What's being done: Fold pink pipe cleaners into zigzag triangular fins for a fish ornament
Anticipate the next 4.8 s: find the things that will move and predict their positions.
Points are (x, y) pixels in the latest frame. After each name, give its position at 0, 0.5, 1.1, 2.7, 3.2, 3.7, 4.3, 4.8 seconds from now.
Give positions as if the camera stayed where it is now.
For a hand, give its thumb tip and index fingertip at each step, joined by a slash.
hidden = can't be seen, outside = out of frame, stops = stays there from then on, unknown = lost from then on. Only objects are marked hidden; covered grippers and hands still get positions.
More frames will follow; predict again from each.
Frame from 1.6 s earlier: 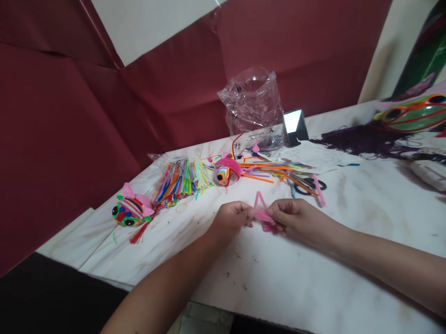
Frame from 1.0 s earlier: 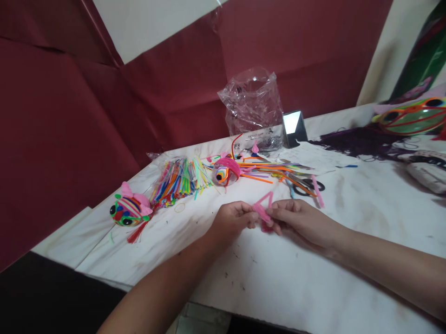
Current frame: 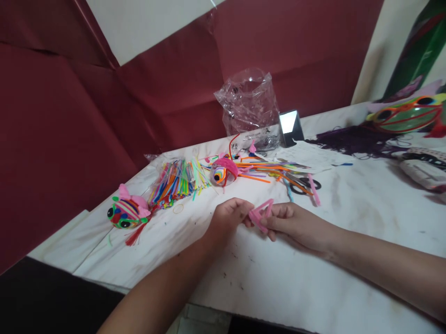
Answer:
pink pipe cleaner triangle frame: (261, 216) (257, 212) (259, 212) (271, 200) stops
left hand: (251, 205)/(252, 214) (255, 211)/(252, 218) (258, 219)/(253, 220) (264, 235)/(266, 237) (257, 224)/(260, 224) (182, 196)/(188, 198) (187, 194)/(187, 195) (187, 219)/(188, 227)
right hand: (258, 220)/(265, 232) (255, 220)/(261, 233) (259, 207)/(263, 221) unknown

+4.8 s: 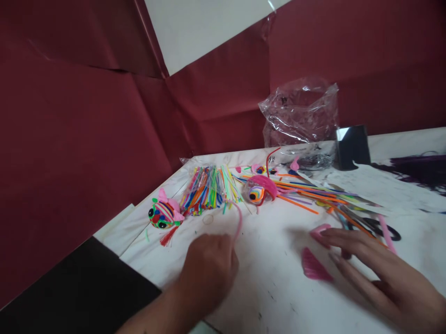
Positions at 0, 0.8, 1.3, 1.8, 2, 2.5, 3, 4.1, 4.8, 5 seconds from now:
pink pipe cleaner triangle frame: (321, 234) (326, 229) (298, 214) (285, 220) (289, 224) (290, 224) (295, 226) (297, 226) (299, 227) (296, 226)
long pink pipe cleaner: (239, 223) outside (374, 204) (423, 268) (417, 267) (417, 271) (419, 272) outside outside hidden
left hand: (229, 242)/(228, 250) (334, 233)/(315, 229) (305, 218)/(304, 220) (290, 229)/(285, 231) (294, 232)/(290, 236) (292, 233)/(290, 237) (299, 237)/(296, 243) (306, 239)/(298, 241) (303, 234)/(297, 241) (297, 230)/(292, 240)
right hand: (339, 263)/(323, 246) outside (394, 214)/(382, 228) (310, 230)/(300, 232) (309, 233)/(304, 243) (314, 234)/(311, 239) (312, 237)/(313, 245) (307, 231)/(311, 245) (305, 231)/(312, 246) (305, 235)/(308, 246)

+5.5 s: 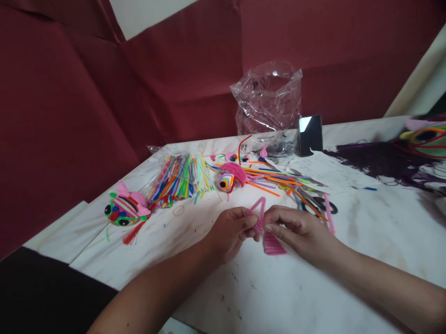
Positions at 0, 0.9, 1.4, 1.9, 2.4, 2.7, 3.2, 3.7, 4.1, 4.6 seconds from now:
pink pipe cleaner triangle frame: (259, 215) (260, 218) (250, 208) (277, 242) (281, 258) (273, 243) (253, 210) (258, 214) (258, 215) (262, 219)
long pink pipe cleaner: hidden hidden (295, 203) (230, 187) (260, 202) (267, 204) (269, 193) (346, 157) (276, 180) (268, 185)
left hand: (259, 217)/(255, 226) (260, 220)/(258, 230) (249, 214)/(249, 219) (259, 245)/(280, 238) (263, 254)/(284, 253) (263, 242)/(274, 244) (257, 214)/(252, 219) (260, 218)/(256, 222) (261, 220)/(257, 223) (262, 224)/(261, 230)
right hand: (265, 225)/(262, 236) (266, 229)/(260, 236) (273, 226)/(266, 227) (273, 237)/(268, 234) (277, 247)/(273, 245) (277, 245)/(274, 252) (267, 212)/(266, 230) (270, 215)/(272, 226) (267, 218)/(266, 226) (268, 216)/(267, 234)

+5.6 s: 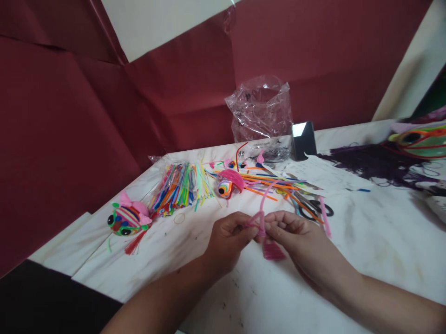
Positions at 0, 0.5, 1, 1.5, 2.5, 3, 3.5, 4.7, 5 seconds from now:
pink pipe cleaner triangle frame: (258, 224) (258, 226) (257, 221) (258, 220) (251, 217) (260, 220) (264, 235) (248, 222) (252, 222)
long pink pipe cleaner: (266, 194) (246, 195) (228, 195) (213, 195) (208, 198) (221, 192) (230, 185) (301, 278) (310, 278)
left hand: (259, 231)/(260, 234) (259, 232)/(256, 235) (258, 228)/(254, 234) (258, 228)/(258, 235) (251, 218)/(249, 224) (258, 228)/(256, 226) (255, 232)/(256, 237) (246, 217)/(243, 222) (246, 218)/(244, 224)
right hand: (263, 222)/(262, 228) (262, 225)/(260, 228) (260, 230)/(257, 227) (260, 229)/(259, 235) (260, 220)/(259, 233) (262, 223)/(264, 236) (265, 215)/(263, 218) (268, 240)/(252, 233) (259, 219)/(261, 240)

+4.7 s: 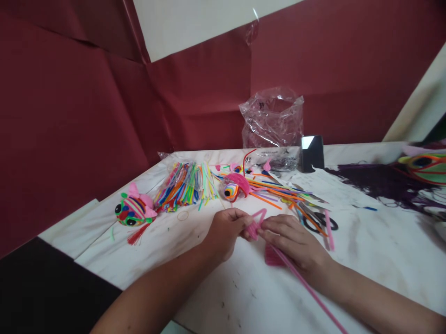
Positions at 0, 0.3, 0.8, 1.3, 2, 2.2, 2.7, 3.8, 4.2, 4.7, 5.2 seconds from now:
pink pipe cleaner triangle frame: (255, 225) (258, 225) (266, 223) (261, 230) (260, 228) (257, 221) (258, 225) (262, 232) (261, 231) (262, 228) (265, 231)
long pink pipe cleaner: (305, 283) (315, 284) (316, 288) (321, 293) (320, 290) (320, 285) (323, 293) (249, 207) (247, 201) (227, 200) (226, 187)
left hand: (253, 219)/(250, 224) (253, 220)/(250, 226) (242, 208)/(253, 218) (258, 224)/(256, 234) (262, 229)/(258, 234) (258, 224)/(253, 228) (263, 230)/(259, 232) (263, 237)/(264, 240) (265, 236)/(263, 239) (267, 238)/(248, 194) (259, 238)/(253, 200)
right hand: (274, 244)/(258, 234) (266, 222)/(266, 243) (267, 224)/(276, 239) (263, 234)/(272, 248) (262, 231)/(267, 244) (264, 227)/(266, 240) (263, 233)/(265, 240) (273, 243)/(268, 246) (273, 242)/(267, 245) (271, 240)/(271, 251) (266, 238)/(268, 250)

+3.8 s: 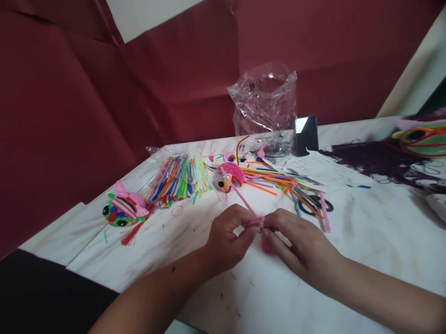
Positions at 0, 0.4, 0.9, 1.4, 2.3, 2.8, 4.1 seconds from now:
pink pipe cleaner triangle frame: (256, 223) (255, 221) (256, 219) (260, 221) (262, 216) (259, 222) (248, 213)
long pink pipe cleaner: (241, 198) (239, 191) (218, 192) (216, 178) (234, 183) (221, 188) (222, 190)
left hand: (257, 228)/(258, 231) (259, 226)/(257, 229) (261, 228)/(240, 184) (254, 228)/(246, 189) (245, 207)/(243, 204) (254, 218)/(250, 223) (251, 211)/(250, 220)
right hand: (267, 233)/(262, 237) (268, 232)/(262, 236) (265, 230)/(266, 240) (260, 228)/(264, 240) (267, 217)/(278, 232) (257, 223)/(268, 237) (258, 213)/(260, 229)

